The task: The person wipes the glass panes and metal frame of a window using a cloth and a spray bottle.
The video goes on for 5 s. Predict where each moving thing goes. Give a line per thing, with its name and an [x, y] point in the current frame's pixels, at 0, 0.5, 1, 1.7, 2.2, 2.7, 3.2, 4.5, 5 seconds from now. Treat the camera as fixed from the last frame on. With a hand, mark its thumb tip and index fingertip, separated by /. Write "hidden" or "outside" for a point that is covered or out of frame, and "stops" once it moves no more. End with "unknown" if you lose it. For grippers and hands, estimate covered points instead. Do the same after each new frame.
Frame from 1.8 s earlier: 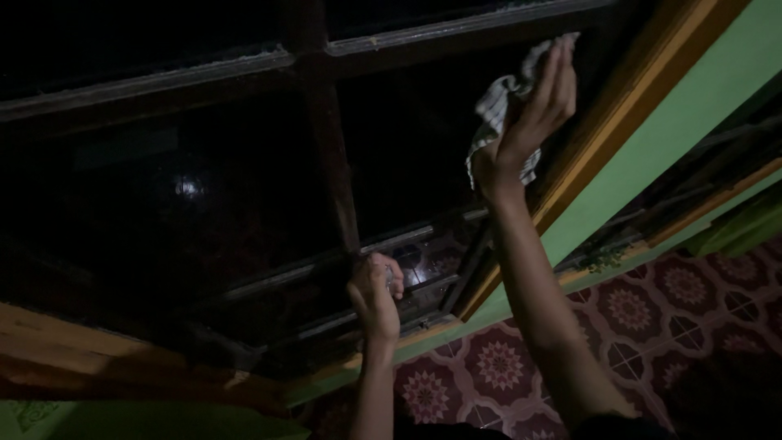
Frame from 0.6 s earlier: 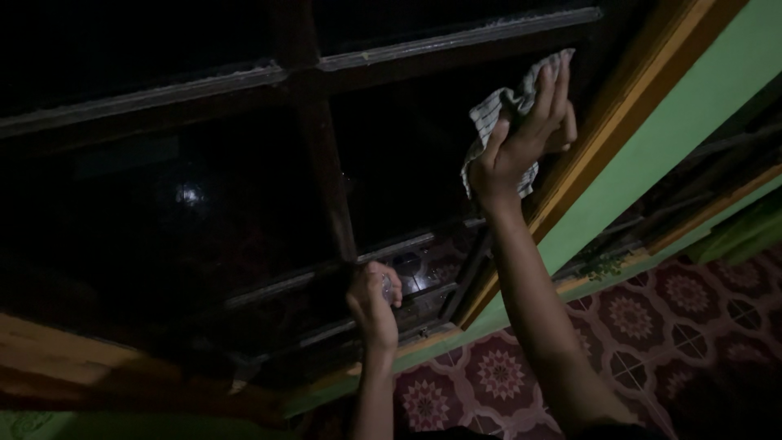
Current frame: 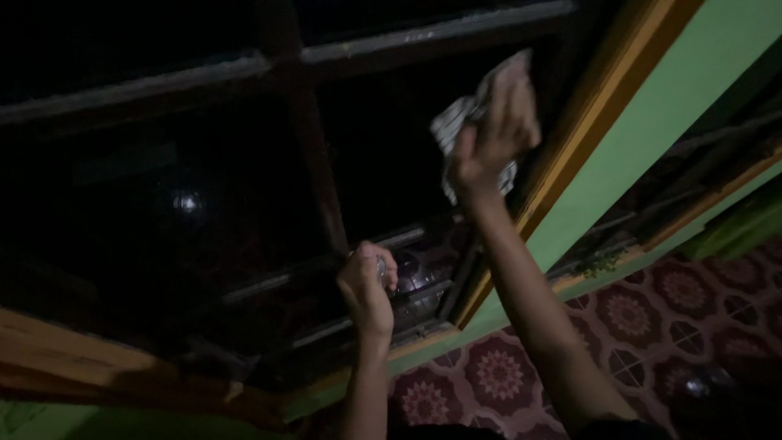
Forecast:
white checked cloth: [474, 132] [473, 142] [493, 127] [473, 115] [463, 135] [467, 139] [472, 139] [432, 160] [439, 155]
small clear spray bottle: [381, 269] [395, 260] [391, 261] [383, 261] [374, 259] [385, 255] [396, 254] [377, 267] [378, 270]
left hand: [364, 248]/[391, 268] [380, 238]/[404, 261] [377, 242]/[399, 264] [369, 239]/[395, 263] [359, 237]/[384, 261] [372, 233]/[397, 256] [384, 234]/[407, 255] [360, 245]/[387, 265] [362, 249]/[387, 268]
right hand: [475, 112]/[507, 72] [470, 116]/[474, 89] [494, 103]/[519, 71] [476, 97]/[512, 75] [439, 118]/[464, 111] [453, 123]/[466, 114] [463, 120]/[470, 102] [417, 147]/[416, 132] [422, 135]/[416, 110]

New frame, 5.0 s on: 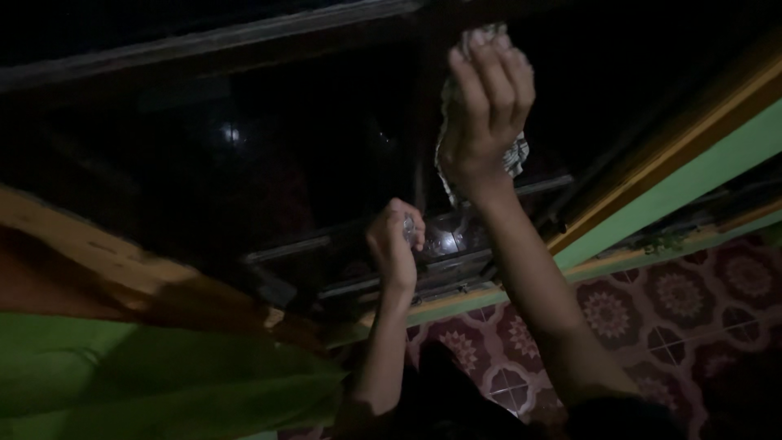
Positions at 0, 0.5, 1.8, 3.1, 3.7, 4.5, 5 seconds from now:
white checked cloth: [481, 108] [568, 81] [577, 109] [475, 160] [560, 105] [479, 160] [548, 80]
small clear spray bottle: [408, 227] [410, 223] [438, 241] [425, 243] [431, 219] [412, 235] [418, 224]
left hand: [393, 205]/[418, 226] [390, 203]/[421, 221] [423, 219]/[448, 241] [408, 229]/[436, 244] [437, 199]/[449, 231] [406, 223]/[422, 245] [404, 206]/[425, 233]
right hand: [465, 84]/[460, 54] [571, 45]/[588, 15] [572, 86]/[590, 59] [445, 144]/[454, 129] [551, 106]/[593, 72] [463, 135]/[464, 117] [531, 72]/[596, 39]

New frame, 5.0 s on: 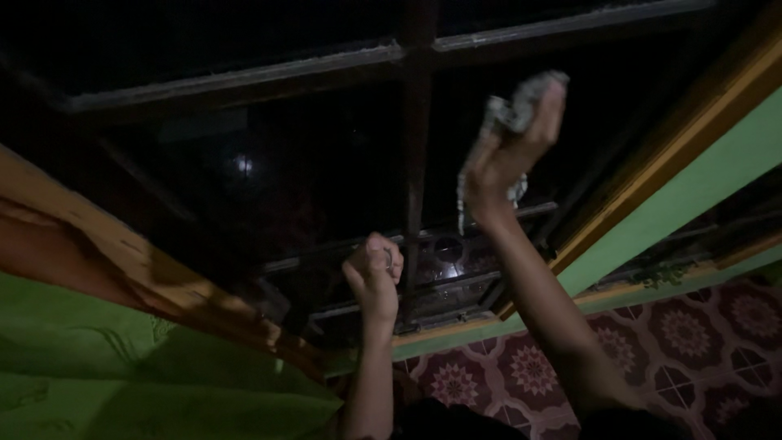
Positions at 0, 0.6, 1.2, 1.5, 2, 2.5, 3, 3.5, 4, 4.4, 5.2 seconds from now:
white checked cloth: [508, 128] [488, 144] [495, 163] [496, 179] [506, 169] [514, 187] [470, 128] [429, 178] [465, 131] [416, 175] [435, 124]
small clear spray bottle: [386, 259] [385, 265] [389, 271] [388, 281] [407, 239] [405, 233] [359, 242] [358, 255] [361, 267] [359, 269] [359, 278]
left hand: [371, 242]/[394, 268] [371, 245]/[392, 271] [372, 252]/[399, 275] [370, 264]/[397, 284] [396, 223]/[412, 251] [403, 221]/[416, 238] [346, 232]/[377, 245] [342, 240]/[370, 262] [342, 255]/[371, 270] [339, 256]/[371, 271] [341, 263]/[367, 279]
right hand: [494, 120]/[548, 95] [473, 118]/[497, 90] [482, 157]/[515, 133] [493, 160]/[509, 147] [503, 153]/[529, 142] [514, 181]/[544, 171] [471, 102]/[500, 83] [421, 153]/[418, 139] [466, 106]/[482, 80] [390, 154]/[387, 140] [431, 99]/[447, 65]

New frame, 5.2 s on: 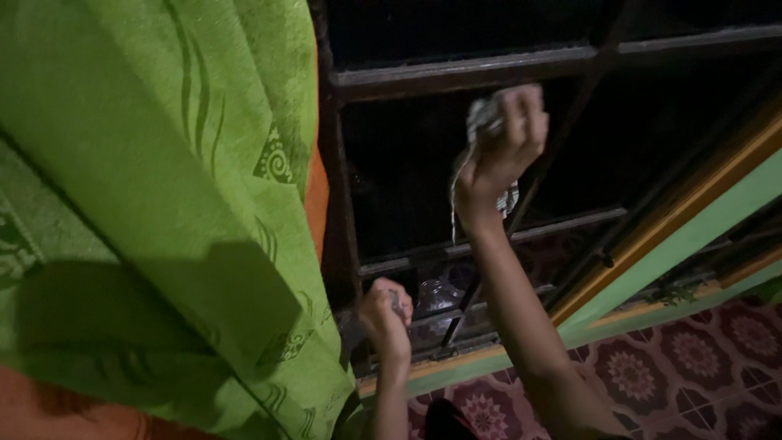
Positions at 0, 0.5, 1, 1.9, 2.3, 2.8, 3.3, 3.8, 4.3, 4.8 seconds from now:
white checked cloth: [489, 147] [505, 149] [472, 170] [415, 177] [488, 127] [487, 145] [407, 163] [502, 147] [483, 156] [390, 184]
small clear spray bottle: [396, 303] [397, 308] [382, 303] [381, 308] [373, 310] [384, 311] [397, 322] [400, 317] [406, 321] [390, 320]
left hand: [379, 287]/[402, 305] [381, 293]/[405, 311] [366, 291]/[389, 306] [365, 293]/[389, 309] [353, 294]/[379, 310] [365, 300]/[392, 312] [380, 306]/[405, 326] [382, 302]/[407, 321] [392, 308]/[414, 327] [374, 308]/[397, 327]
right hand: [484, 125]/[506, 93] [501, 126]/[535, 96] [462, 163]/[501, 136] [401, 178]/[391, 167] [478, 119]/[485, 106] [488, 126]/[502, 108] [362, 148]/[363, 140] [491, 129]/[508, 124] [482, 140]/[490, 128] [364, 175]/[363, 170]

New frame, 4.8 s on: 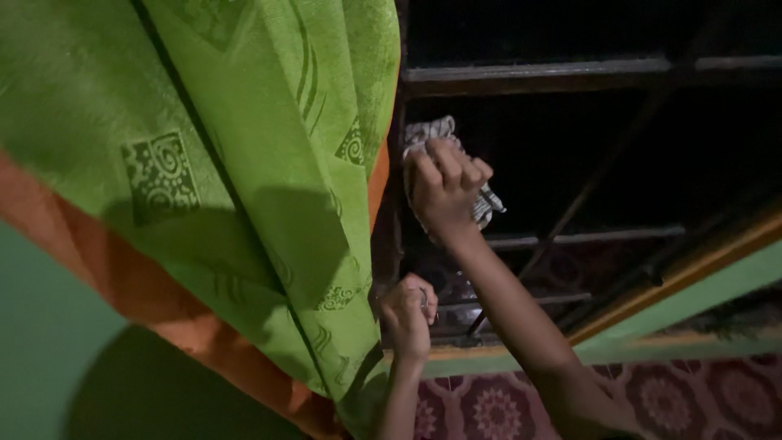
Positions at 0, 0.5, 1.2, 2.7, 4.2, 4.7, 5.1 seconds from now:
white checked cloth: [442, 169] [556, 161] [561, 207] [554, 229] [464, 223] [498, 225] [546, 212]
small clear spray bottle: [423, 299] [427, 305] [482, 279] [476, 288] [445, 301] [474, 300] [482, 301]
left hand: [410, 286]/[428, 307] [414, 288]/[432, 307] [473, 263]/[486, 283] [487, 273]/[490, 301] [450, 286]/[460, 312] [474, 282]/[484, 308] [483, 283]/[488, 310]
right hand: [418, 157]/[419, 152] [543, 143]/[558, 135] [555, 203]/[566, 196] [553, 227]/[566, 218] [445, 222]/[440, 212] [492, 225]/[496, 217] [544, 199]/[547, 192]

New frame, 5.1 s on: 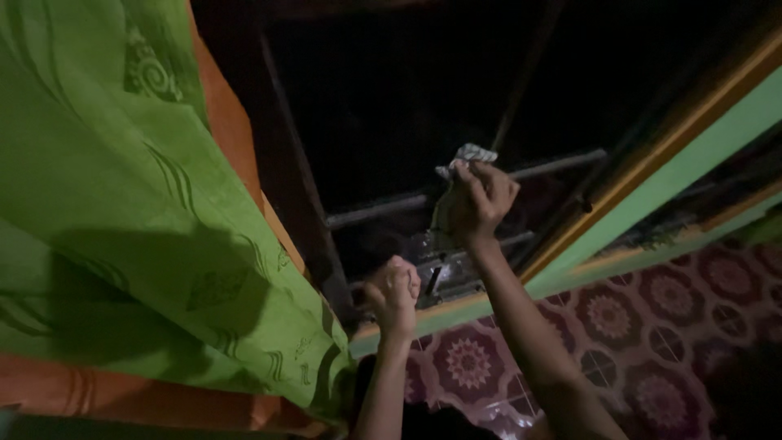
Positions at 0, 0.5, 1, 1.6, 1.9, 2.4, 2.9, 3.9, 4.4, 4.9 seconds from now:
white checked cloth: [459, 181] [477, 129] [474, 180] [485, 137] [461, 104] [497, 91] [393, 114] [457, 134] [380, 154] [482, 195]
small clear spray bottle: [402, 280] [385, 286] [401, 282] [400, 284] [391, 288] [396, 300] [391, 306] [404, 296] [397, 293] [419, 296]
left hand: [400, 263]/[411, 288] [382, 271]/[398, 296] [397, 266]/[413, 289] [394, 269]/[411, 292] [385, 274]/[404, 295] [387, 288]/[405, 306] [374, 292]/[399, 310] [396, 282]/[413, 304] [381, 276]/[403, 295] [408, 276]/[422, 297]
right hand: [457, 168]/[458, 161] [487, 102]/[482, 98] [477, 168]/[469, 165] [487, 117]/[502, 103] [467, 71]/[484, 46] [502, 61]/[524, 38] [363, 82]/[368, 60] [459, 112]/[482, 93] [362, 142]/[356, 123] [472, 186]/[480, 174]

